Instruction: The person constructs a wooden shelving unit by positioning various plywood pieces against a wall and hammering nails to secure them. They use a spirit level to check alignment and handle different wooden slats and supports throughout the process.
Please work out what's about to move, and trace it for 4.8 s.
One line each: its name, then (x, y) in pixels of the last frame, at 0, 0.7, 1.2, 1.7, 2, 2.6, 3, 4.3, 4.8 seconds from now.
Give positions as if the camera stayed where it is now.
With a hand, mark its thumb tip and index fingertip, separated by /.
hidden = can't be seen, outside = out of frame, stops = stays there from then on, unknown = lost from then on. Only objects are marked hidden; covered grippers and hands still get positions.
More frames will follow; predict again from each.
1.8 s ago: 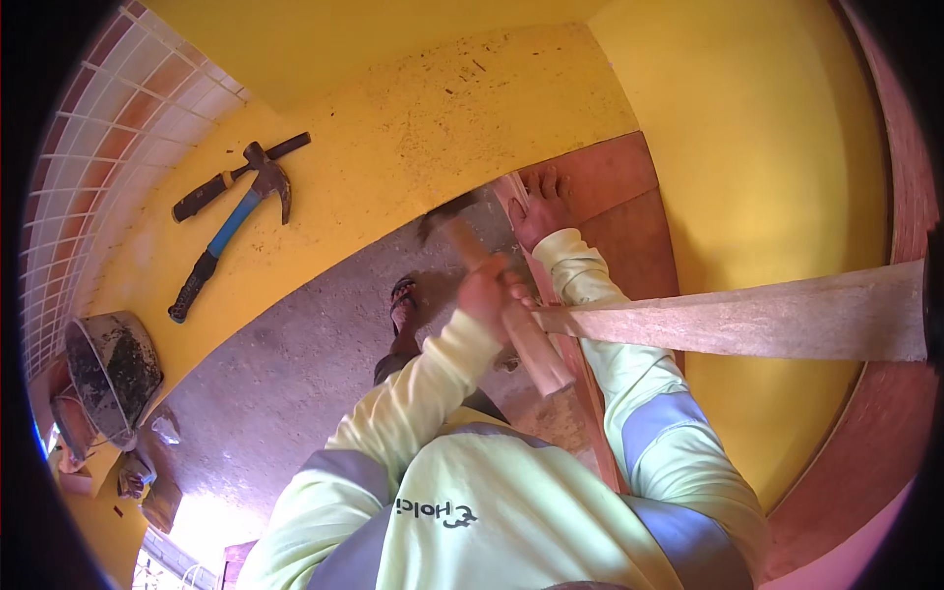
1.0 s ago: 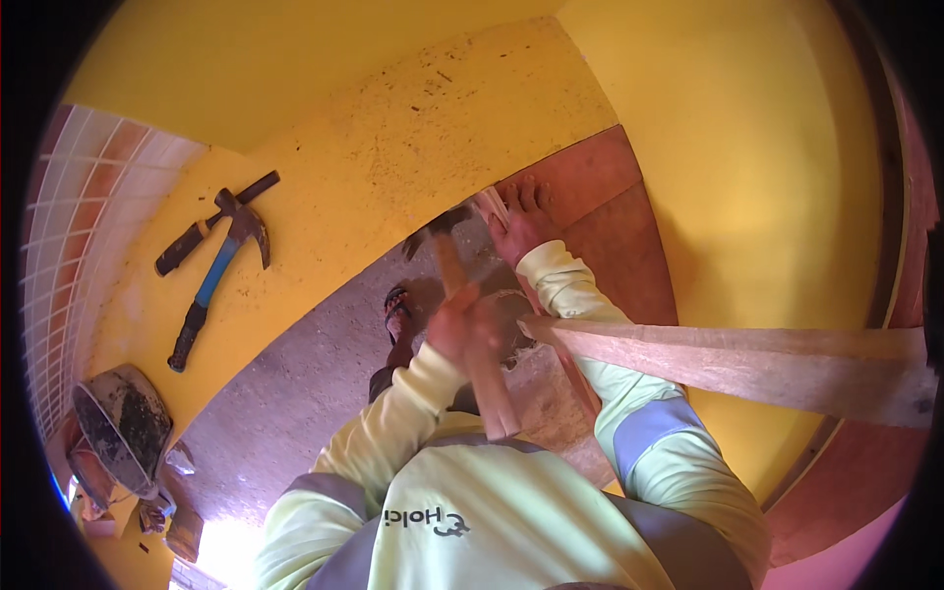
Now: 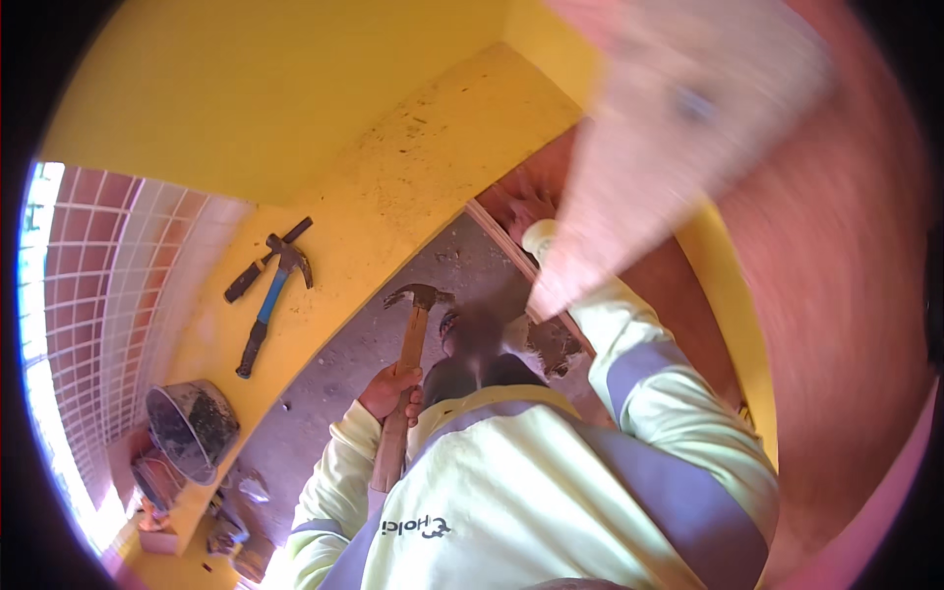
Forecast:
wooden-handled claw hammer: (406, 372) (369, 254) (383, 250) (391, 277) (403, 252) (414, 207) (410, 202) (375, 336) (348, 386)
left hand: (422, 373)/(416, 379) (358, 269)/(365, 240) (383, 273)/(381, 245) (399, 296)/(394, 260) (409, 279)/(394, 247) (422, 233)/(414, 202) (407, 238)/(395, 205) (368, 360)/(347, 332) (352, 409)/(331, 393)
right hand: (512, 219)/(510, 192) (552, 283)/(566, 270) (563, 274)/(575, 265) (570, 273)/(576, 265) (570, 274)/(573, 266) (567, 274)/(572, 262) (568, 273)/(576, 263) (573, 335)/(606, 320) (491, 283)/(507, 268)

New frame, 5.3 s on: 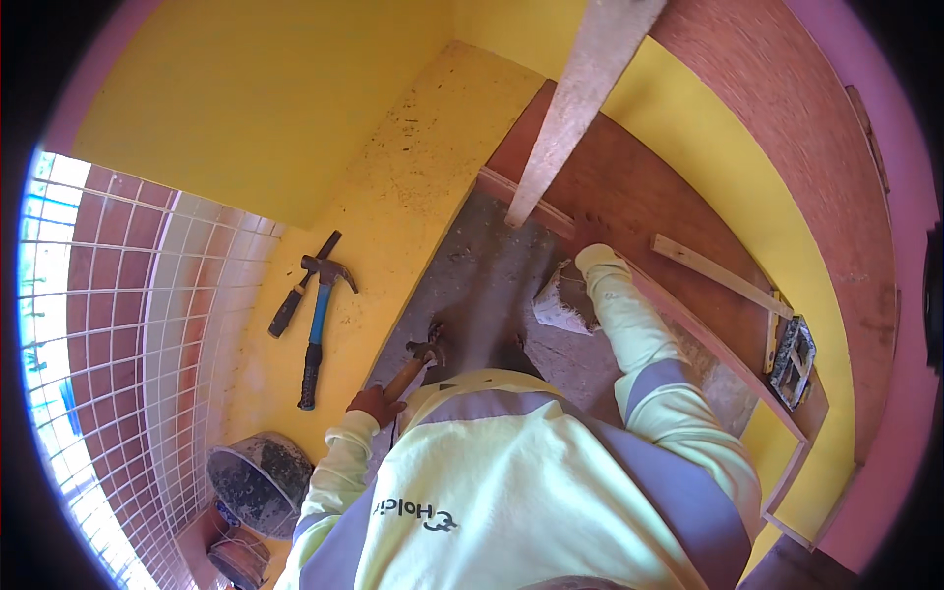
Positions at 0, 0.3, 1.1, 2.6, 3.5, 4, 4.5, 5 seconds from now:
wooden-handled claw hammer: (398, 383) (394, 385) (386, 365) (397, 365) (432, 366) (405, 375) (416, 370) (416, 362)
long wooden slat: (568, 115) (568, 115) (568, 115) (582, 105) (744, 176) (665, 316) (523, 389) (622, 340)
left hand: (404, 407)/(382, 401) (399, 409)/(378, 401) (381, 392)/(371, 385) (390, 382)/(385, 382) (428, 374)/(419, 375) (404, 396)/(392, 381) (416, 397)/(404, 376) (411, 395)/(401, 379)
right hand: (562, 230)/(575, 208) (564, 236)/(578, 224) (527, 216)/(544, 185) (549, 221)/(565, 205) (791, 356)/(815, 333) (649, 486)/(701, 477) (560, 451)/(578, 447) (628, 394)/(647, 385)

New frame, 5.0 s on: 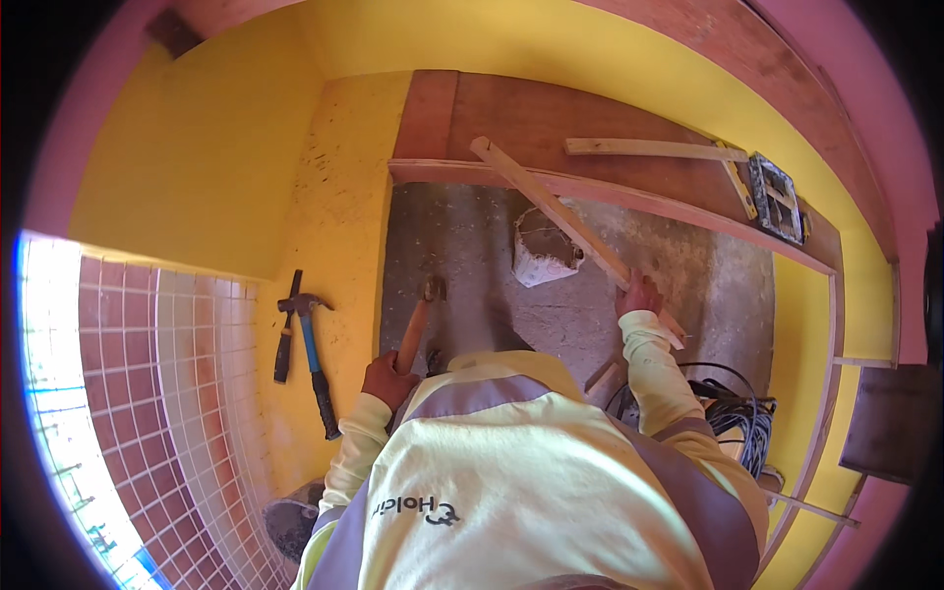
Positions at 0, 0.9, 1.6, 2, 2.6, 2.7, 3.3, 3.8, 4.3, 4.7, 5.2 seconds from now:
wooden-handled claw hammer: (409, 347) (459, 319) (439, 412) (437, 395) (423, 453) (418, 453) (378, 408) (370, 390) (372, 414) (375, 452) (393, 430)
long wooden slat: (578, 236) (593, 243) (618, 243) (602, 279) (494, 328) (486, 324) (470, 319) (469, 319) (472, 318) (502, 339) (500, 369)
left hand: (417, 379)/(403, 369) (474, 360)/(462, 356) (463, 436)/(452, 436) (461, 420)/(443, 412) (445, 466)/(434, 468) (439, 462)/(430, 465) (397, 414)/(388, 419) (396, 400)/(381, 405) (395, 413)/(375, 413) (383, 443)/(386, 437) (402, 424)/(398, 414)
right hand: (623, 291)/(635, 273) (580, 288)/(591, 267) (610, 295)/(635, 264) (610, 321)/(628, 284) (515, 343)/(518, 315) (504, 337)/(506, 308) (483, 328)/(483, 302) (487, 326)/(488, 303) (491, 328)/(492, 305) (513, 354)/(518, 345) (528, 389)/(530, 379)

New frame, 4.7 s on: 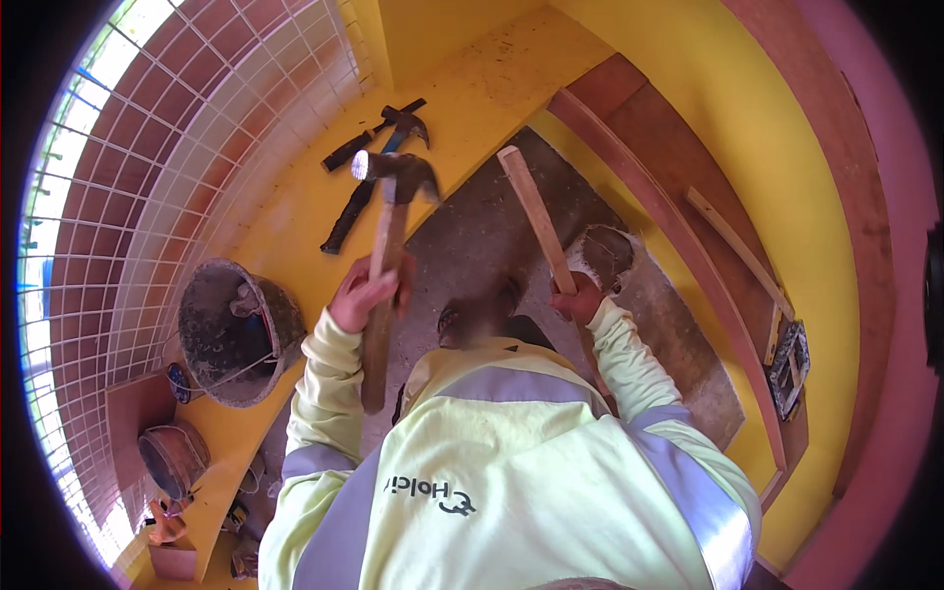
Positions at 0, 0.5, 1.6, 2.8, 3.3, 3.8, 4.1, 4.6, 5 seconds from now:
wooden-handled claw hammer: (383, 273) (424, 264) (478, 314) (487, 240) (437, 276) (469, 266) (463, 271) (489, 266) (406, 258)
long wooden slat: (561, 273) (547, 289) (613, 312) (574, 244) (650, 246) (652, 279) (615, 298) (607, 300) (530, 307)
left hand: (403, 269)/(404, 269) (443, 259)/(438, 255) (461, 338)/(449, 321) (471, 270)/(462, 256) (453, 312)/(442, 308) (489, 298)/(481, 272) (484, 299)/(477, 275) (511, 302)/(502, 263) (434, 280)/(414, 261)
right hand: (551, 298)/(559, 295) (546, 335)/(551, 328) (655, 349)/(661, 334) (573, 309)/(581, 302) (619, 296)/(623, 293) (662, 263)/(649, 265) (651, 283)/(639, 283) (615, 318)/(630, 301) (544, 329)/(550, 316)

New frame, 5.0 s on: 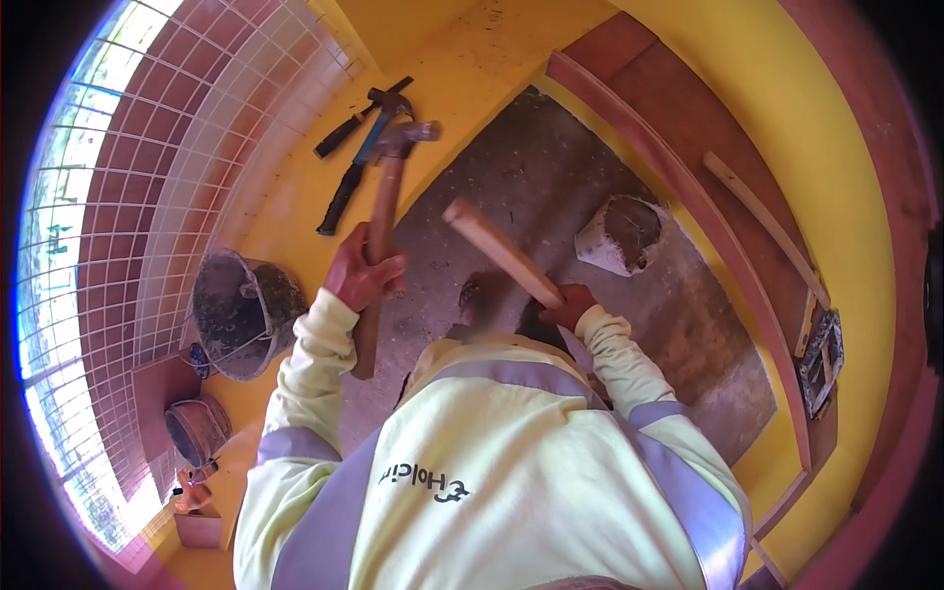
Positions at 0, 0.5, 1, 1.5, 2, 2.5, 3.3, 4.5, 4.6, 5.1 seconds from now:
wooden-handled claw hammer: (379, 239) (368, 249) (376, 216) (397, 213) (349, 275) (412, 240) (309, 120) (392, 352) (388, 360) (387, 324)
long wooden slat: (534, 283) (508, 237) (517, 242) (513, 242) (576, 268) (561, 281) (556, 222) (572, 134) (595, 135) (697, 134)
left hand: (404, 259)/(390, 241) (392, 262)/(375, 261) (398, 225)/(373, 216) (405, 232)/(384, 217) (372, 286)/(349, 273) (393, 255)/(408, 231) (288, 123)/(282, 108) (392, 364)/(386, 357) (385, 369)/(380, 362) (388, 334)/(382, 328)
right hand: (548, 307)/(555, 293) (515, 244)/(525, 268) (523, 246)/(533, 272) (524, 246)/(536, 271) (590, 276)/(582, 282) (582, 273)/(566, 317) (625, 359)/(624, 333) (553, 157)/(549, 178) (576, 173)/(580, 187) (705, 188)/(723, 190)

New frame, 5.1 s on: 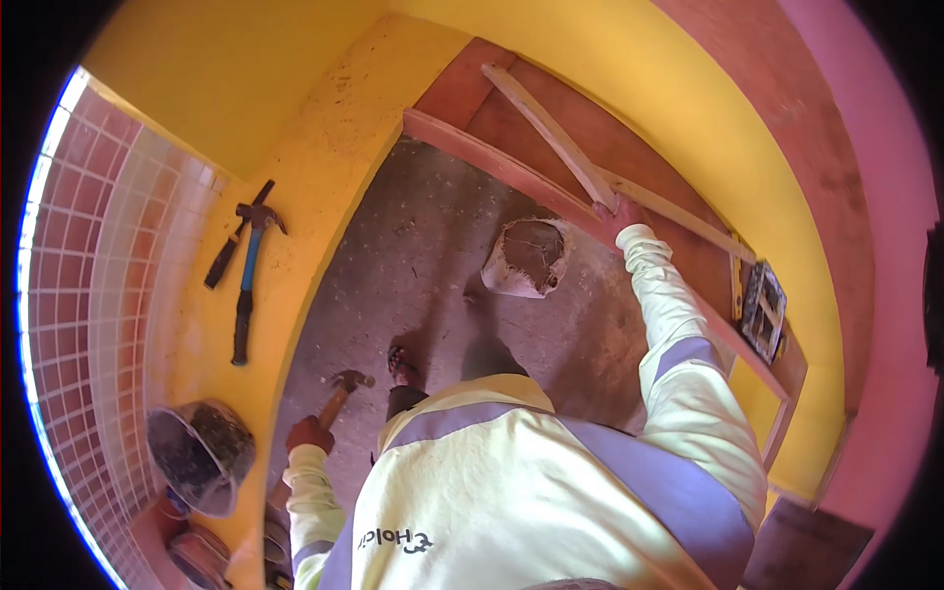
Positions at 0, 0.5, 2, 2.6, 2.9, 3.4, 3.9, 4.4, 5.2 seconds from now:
wooden-handled claw hammer: (322, 423) (440, 412) (482, 62) (475, 70) (485, 78) (478, 71) (475, 75) (488, 65) (420, 343)
long wooden slat: (575, 159) (541, 119) (580, 149) stops
left hand: (326, 434)/(319, 428) (460, 427)/(446, 436) (487, 84)/(468, 83) (489, 74)/(473, 72) (496, 74)/(475, 72) (480, 81)/(463, 82) (480, 86)/(465, 85) (488, 81)/(476, 72) (445, 351)/(428, 350)
right hand: (596, 207)/(616, 202) (547, 142)/(552, 117) (499, 96)/(497, 80) (494, 101)/(497, 85) (495, 108)/(497, 90) (492, 105)/(493, 90) (496, 103)/(497, 87) (498, 101)/(500, 85) (510, 104)/(503, 98)

